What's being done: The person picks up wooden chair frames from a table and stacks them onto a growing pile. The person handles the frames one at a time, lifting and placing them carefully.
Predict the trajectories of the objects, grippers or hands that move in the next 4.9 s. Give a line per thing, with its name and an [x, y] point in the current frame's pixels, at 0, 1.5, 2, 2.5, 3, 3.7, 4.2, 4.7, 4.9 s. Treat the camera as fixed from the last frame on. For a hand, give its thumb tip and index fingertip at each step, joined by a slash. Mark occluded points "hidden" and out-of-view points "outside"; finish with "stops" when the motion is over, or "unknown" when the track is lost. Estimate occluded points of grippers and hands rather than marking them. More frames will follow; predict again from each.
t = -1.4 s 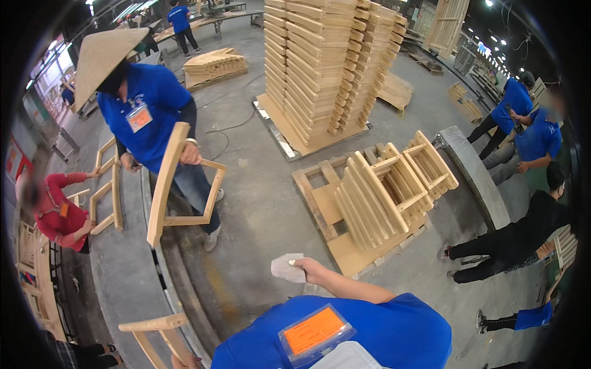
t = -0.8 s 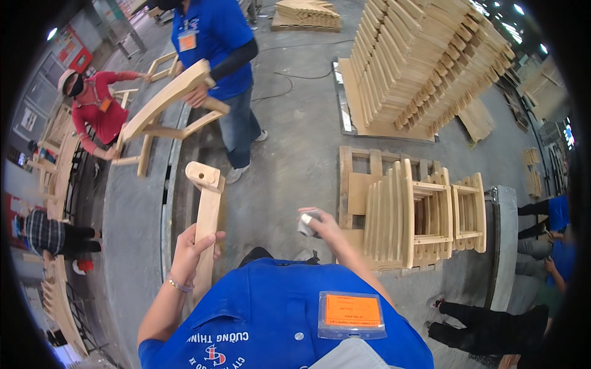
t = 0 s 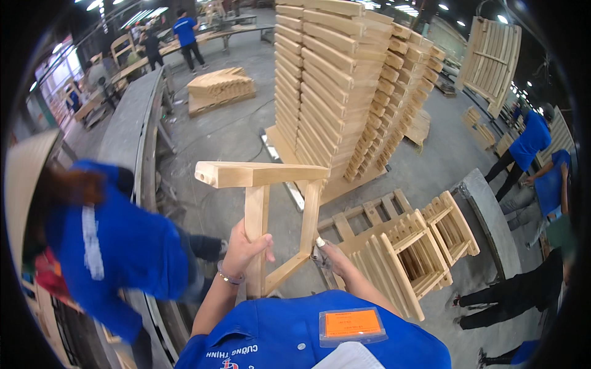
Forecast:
wooden chair side frame: [272, 217] [208, 71] [234, 51] [257, 38] [280, 23] [319, 10] outside outside outside
folded gray sandpaper: [320, 256] [242, 82] [256, 61] [267, 49] [279, 33] [298, 11] [309, 3] outside outside
left hand: [269, 239]/[264, 227] [197, 75]/[194, 75] [221, 61]/[221, 59] [240, 45]/[243, 44] [264, 30]/[269, 29] [307, 14]/[308, 14] outside/[331, 2] outside outside
right hand: [317, 243]/[311, 243] [234, 80]/[235, 85] [250, 60]/[251, 63] [262, 47]/[266, 49] [276, 33]/[283, 33] [303, 12]/[304, 6] [320, 5]/[322, 0] outside outside

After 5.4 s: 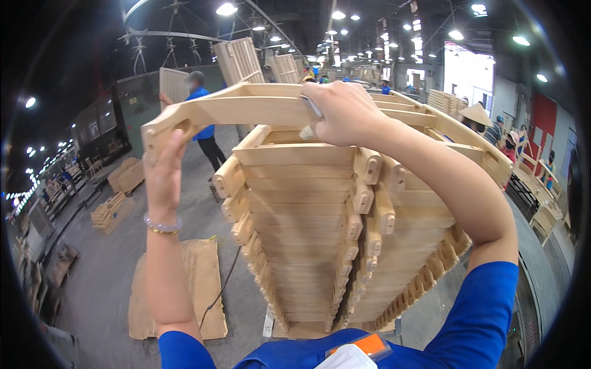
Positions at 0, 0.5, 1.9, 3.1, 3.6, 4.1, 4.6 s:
wooden chair side frame: [259, 106] [269, 122] [296, 130] [302, 129] stops
folded gray sandpaper: [312, 107] [328, 121] [332, 120] [472, 257] [490, 326] [486, 342] [499, 288]
left hand: [176, 134]/[171, 115] [220, 150]/[217, 142] [236, 165]/[234, 151] [194, 186]/[176, 150] [462, 305]/[474, 301] [482, 270]/[482, 266] [478, 210]/[476, 207]
right hand: [317, 122]/[318, 107] [337, 132]/[326, 113] [331, 136]/[329, 122] [457, 244]/[453, 231] [486, 329]/[481, 319] [482, 344]/[480, 338] [496, 289]/[494, 287]

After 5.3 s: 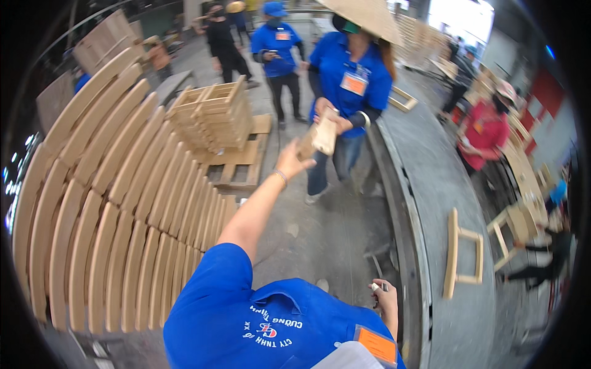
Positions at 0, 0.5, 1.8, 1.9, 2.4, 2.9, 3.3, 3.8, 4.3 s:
wooden chair side frame: [319, 137] [305, 168] hidden hidden hidden hidden hidden [38, 267] [42, 233]
folded gray sandpaper: [382, 288] [350, 227] outside outside [93, 353] [67, 331] [56, 316] [41, 269] [41, 239]
left hand: [314, 162]/[297, 138] [307, 188]/[291, 184] unknown
right hand: [372, 287]/[373, 283] [342, 234]/[339, 230] outside outside [93, 357]/[83, 349] [68, 340]/[68, 333] [56, 324]/[57, 318] [39, 274]/[39, 267] [42, 241]/[39, 233]

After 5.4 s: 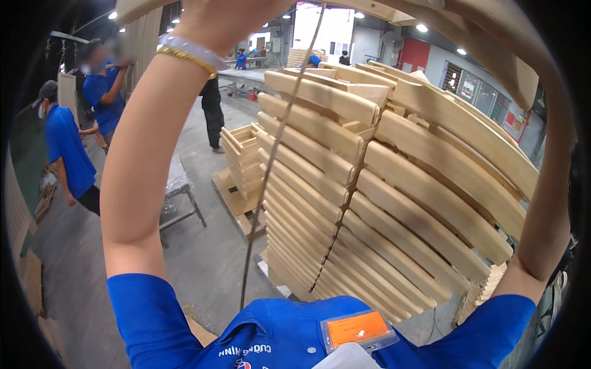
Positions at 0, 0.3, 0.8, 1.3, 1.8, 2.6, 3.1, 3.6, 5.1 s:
wooden chair side frame: [388, 11] [418, 16] [386, 5] [327, 31] [315, 58] [317, 67] [319, 67] [315, 66] [329, 16]
left hand: outside outside [292, 24]/outside [251, 61]/[254, 39] [245, 54]/[253, 50] [267, 60]/[272, 62] [277, 58]/[281, 59] [281, 62]/[285, 64] [327, 23]/[313, 4]
right hand: [379, 5]/outside [363, 23]/outside [366, 18]/outside [346, 46]/[354, 33] [336, 74]/[345, 62] [338, 82]/[345, 68] [338, 78]/[345, 65] [321, 70]/[334, 63] outside

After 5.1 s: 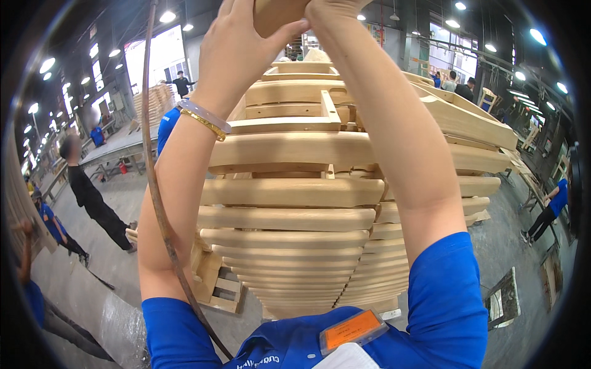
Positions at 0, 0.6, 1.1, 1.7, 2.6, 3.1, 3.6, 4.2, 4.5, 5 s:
wooden chair side frame: [457, 115] [457, 115] [457, 115] [457, 115] [457, 115] [457, 115] [449, 116] [509, 102] [488, 57] [483, 67]
wooden chair side frame: [279, 14] [270, 16] [275, 68] [270, 92] [275, 101] [303, 96] stops
left hand: [295, 27]/outside [214, 54]/[208, 23] [204, 95]/[215, 59] [213, 113]/[222, 81] [222, 130]/[230, 82] [118, 107]/[112, 84] unknown
right hand: outside [326, 31]/[319, 30] [335, 80]/[345, 66] [324, 102]/[335, 88] [327, 105]/[334, 94] [367, 160]/[362, 150] [454, 129]/[449, 105] [487, 47]/[496, 29] unknown

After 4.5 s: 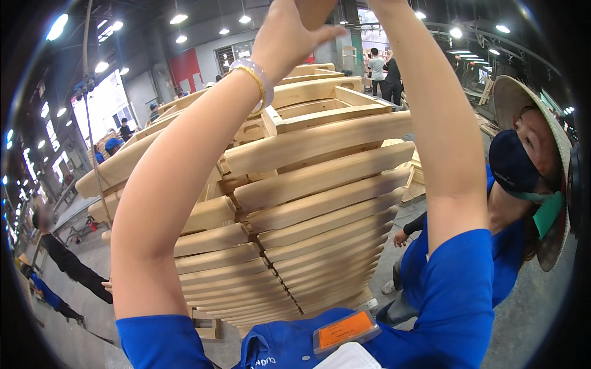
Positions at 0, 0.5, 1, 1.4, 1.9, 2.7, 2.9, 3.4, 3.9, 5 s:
wooden chair side frame: [319, 9] [341, 26] [331, 63] [328, 74] [327, 87] [327, 88] [293, 86] [293, 86] [293, 86] hidden
folded gray sandpaper: hidden [393, 60] [408, 95] [402, 107] [401, 114] [425, 129] [389, 217] [402, 327] hidden [441, 329]
left hand: [329, 22]/[299, 0] [300, 56]/[294, 32] [307, 85]/[304, 62] [303, 94]/[301, 75] [305, 105]/[304, 86] [320, 111]/[324, 73] [368, 154]/[377, 107] [367, 309]/[373, 295] [336, 325]/[335, 321] [403, 261]/[398, 263]
right hand: outside [365, 10]/[365, 33] [384, 52]/[381, 81] [379, 64]/[378, 92] [379, 80]/[378, 105] [414, 95]/[403, 105] [372, 205]/[368, 215] [400, 321]/[399, 325] outside [441, 322]/[435, 323]

